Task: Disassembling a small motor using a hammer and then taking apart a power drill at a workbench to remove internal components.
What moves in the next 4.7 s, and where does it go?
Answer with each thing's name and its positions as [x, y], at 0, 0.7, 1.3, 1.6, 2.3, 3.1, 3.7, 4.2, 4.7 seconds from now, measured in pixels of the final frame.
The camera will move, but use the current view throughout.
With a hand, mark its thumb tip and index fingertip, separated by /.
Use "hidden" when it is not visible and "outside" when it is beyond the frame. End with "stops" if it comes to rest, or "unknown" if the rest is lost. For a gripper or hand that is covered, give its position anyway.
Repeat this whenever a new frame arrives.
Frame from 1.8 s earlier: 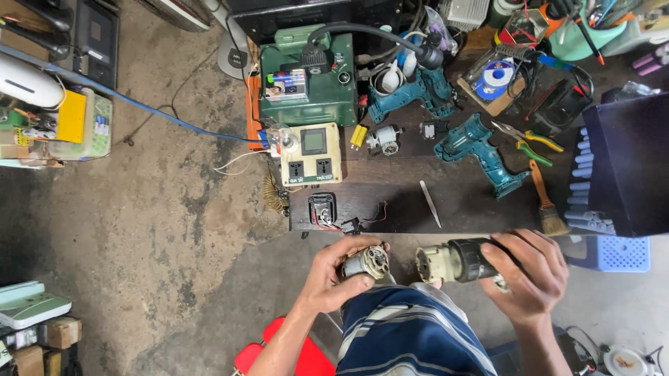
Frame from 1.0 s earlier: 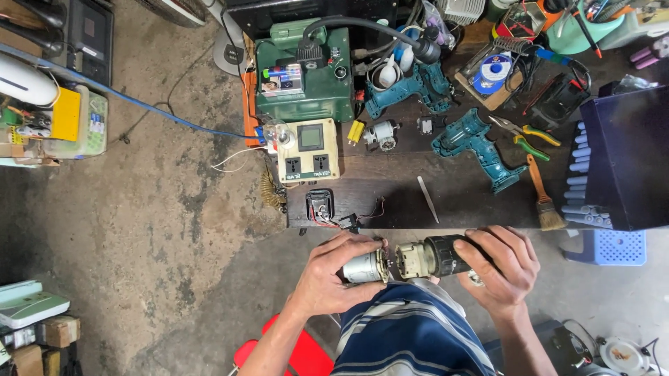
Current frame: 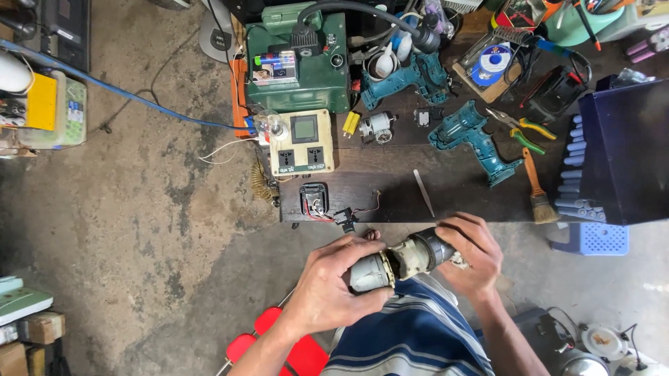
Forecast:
silver DC motor with mounting plate: [370, 272] [387, 280] [379, 272] [373, 269] [363, 274] [364, 276] [363, 279] [363, 273] [364, 271]
drill gearbox with black chuck: [423, 251] [436, 247] [424, 244] [417, 241] [424, 256] [422, 264] [418, 264] [417, 258] [406, 256]
left hand: [387, 291]/[386, 247] [411, 302]/[414, 243] [402, 293]/[409, 237] [394, 290]/[398, 233] [384, 293]/[386, 244] [386, 293]/[381, 247] [387, 299]/[380, 249] [379, 284]/[371, 250] [380, 286]/[370, 249]
right hand: [432, 246]/[440, 230] [413, 267]/[426, 223] [403, 253]/[415, 219] [407, 240]/[419, 216] [447, 255]/[443, 247] [442, 257]/[439, 260] [438, 267]/[435, 255] [432, 271]/[444, 236] [425, 270]/[418, 238]

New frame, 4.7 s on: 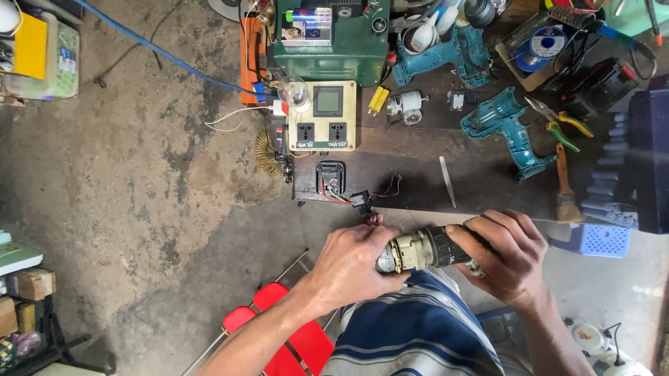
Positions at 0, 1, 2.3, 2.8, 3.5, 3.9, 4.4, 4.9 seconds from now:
silver DC motor with mounting plate: [387, 257] [369, 255] [373, 250] [378, 253] [365, 247] [352, 235] [342, 241] [350, 246]
drill gearbox with black chuck: [437, 247] [439, 239] [439, 228] [442, 227] [435, 227] [401, 228] [392, 230] [392, 239]
left hand: [403, 274]/[395, 235] [392, 267]/[382, 235] [392, 260]/[376, 227] [396, 261]/[377, 229] [385, 254]/[376, 222] [375, 255]/[368, 212] [350, 202]/[362, 220] [350, 218]/[359, 224]
right hand: [458, 264]/[452, 228] [474, 246]/[474, 197] [476, 251]/[470, 210] [466, 254]/[470, 208] [458, 245]/[471, 206] [405, 241]/[402, 198] [413, 229]/[399, 206] [410, 251]/[399, 214]

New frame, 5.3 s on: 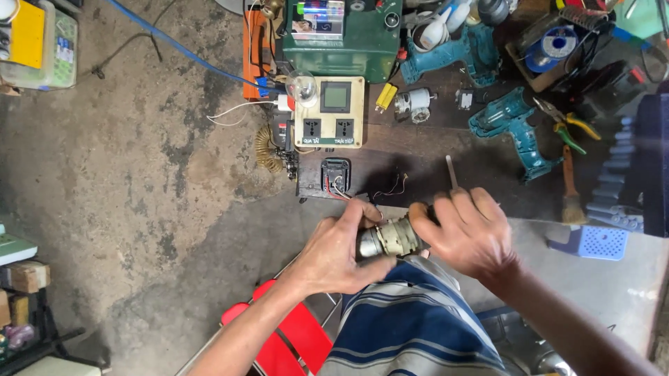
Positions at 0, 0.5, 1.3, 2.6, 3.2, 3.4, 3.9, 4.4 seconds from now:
silver DC motor with mounting plate: [369, 243] [373, 253] [367, 250] [364, 241] [363, 227] [358, 228] [358, 237] [355, 237]
drill gearbox with black chuck: [406, 235] [405, 242] [405, 244] [434, 259] [425, 237] [425, 240] [423, 245] [424, 248]
left hand: [387, 260]/[378, 219] [383, 268]/[369, 231] [379, 274]/[378, 229] [391, 259]/[387, 227] [376, 237]/[384, 231] [369, 234]/[374, 260] [369, 240]/[377, 252] [369, 242]/[372, 264]
right hand: [421, 217]/[419, 212] [429, 211]/[420, 217] [418, 241]/[411, 226] [417, 244]/[410, 245] [432, 263]/[430, 226] [434, 262]/[433, 227] [428, 265]/[427, 233] [430, 268]/[430, 234]

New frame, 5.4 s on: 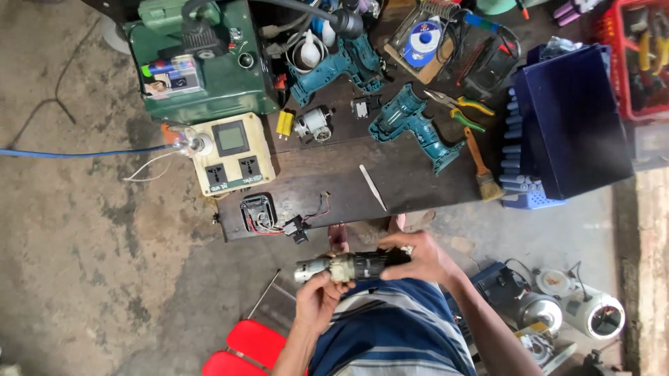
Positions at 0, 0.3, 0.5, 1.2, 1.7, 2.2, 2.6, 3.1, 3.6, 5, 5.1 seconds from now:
silver DC motor with mounting plate: [313, 270] [290, 293] [298, 286] [318, 245] [305, 260] [304, 239] [347, 191] [351, 173] [359, 183] stops
drill gearbox with black chuck: [370, 264] [334, 260] [342, 250] [368, 216] [352, 228] [353, 211] [401, 176] [402, 159] [409, 154] [406, 167] [406, 170]
metal tweezers: [372, 187] [372, 187] [371, 180] [496, 157] [499, 143] stops
teal drill housing half: [416, 124] [416, 124] [416, 124] [416, 124] [417, 121] [381, 171] [388, 168] stops
left hand: [328, 275]/[339, 279] [301, 287]/[308, 274] [310, 279]/[315, 265] [332, 240]/[341, 233] [319, 253]/[323, 241] [319, 234]/[325, 227] [363, 190]/[370, 187] [325, 173]/[365, 170] [344, 186]/[343, 179] [358, 190]/[348, 177] [360, 190]/[350, 176]
right hand: [383, 276]/[377, 242] [385, 200]/[394, 187] [384, 201]/[384, 189] [493, 176]/[499, 175] [420, 152]/[443, 136] [384, 215]/[402, 196] [420, 176]/[419, 151] [418, 155]/[420, 138] [425, 152]/[426, 130] [420, 165]/[422, 152] [418, 167]/[420, 153]

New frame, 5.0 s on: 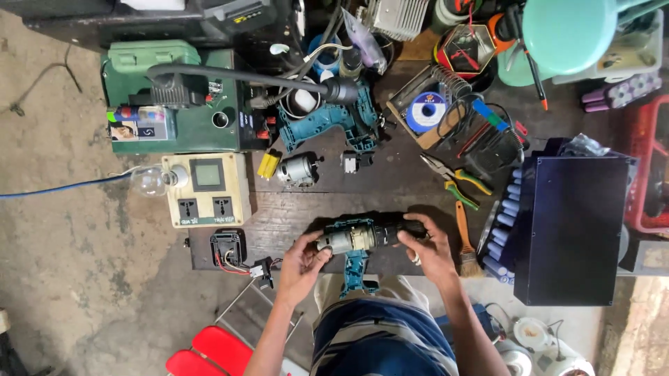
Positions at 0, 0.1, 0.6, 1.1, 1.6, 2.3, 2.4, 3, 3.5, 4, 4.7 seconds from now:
silver DC motor with mounting plate: [333, 241] [334, 241] [336, 239] [335, 239] [334, 235] [336, 229] stops
left hand: [327, 252]/[322, 233] [329, 253]/[323, 233] [331, 251]/[324, 227] [332, 254]/[322, 228] [327, 247]/[319, 224] [330, 244]/[323, 216] [331, 244]/[323, 217] [335, 250]/[325, 225] [336, 245]/[327, 221] stops
right hand: [398, 235]/[405, 219] [397, 235]/[403, 219] [403, 239]/[406, 224] [392, 248]/[395, 221] [388, 251]/[389, 216] [393, 240]/[388, 209] [394, 242]/[387, 208] [394, 237]/[391, 211] stops

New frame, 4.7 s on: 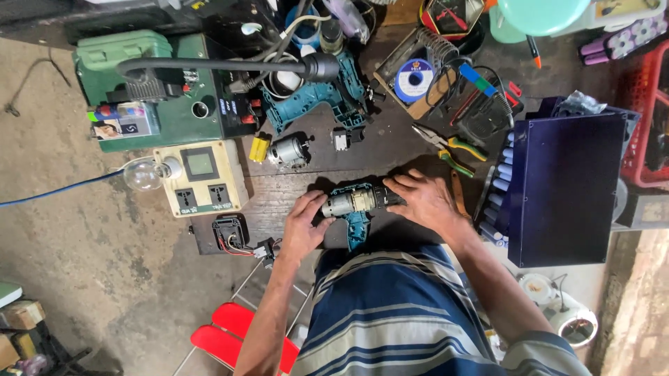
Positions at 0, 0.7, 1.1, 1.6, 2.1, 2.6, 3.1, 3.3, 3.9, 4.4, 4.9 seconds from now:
left hand: [334, 218]/[328, 197] [335, 215]/[331, 197] [343, 221]/[339, 194] [349, 218]/[343, 196] [350, 217]/[343, 198] [351, 218]/[342, 199] [359, 223]/[347, 193] [359, 213]/[352, 192] [356, 211]/[349, 192] [345, 214]/[339, 196] [346, 215]/[342, 196]

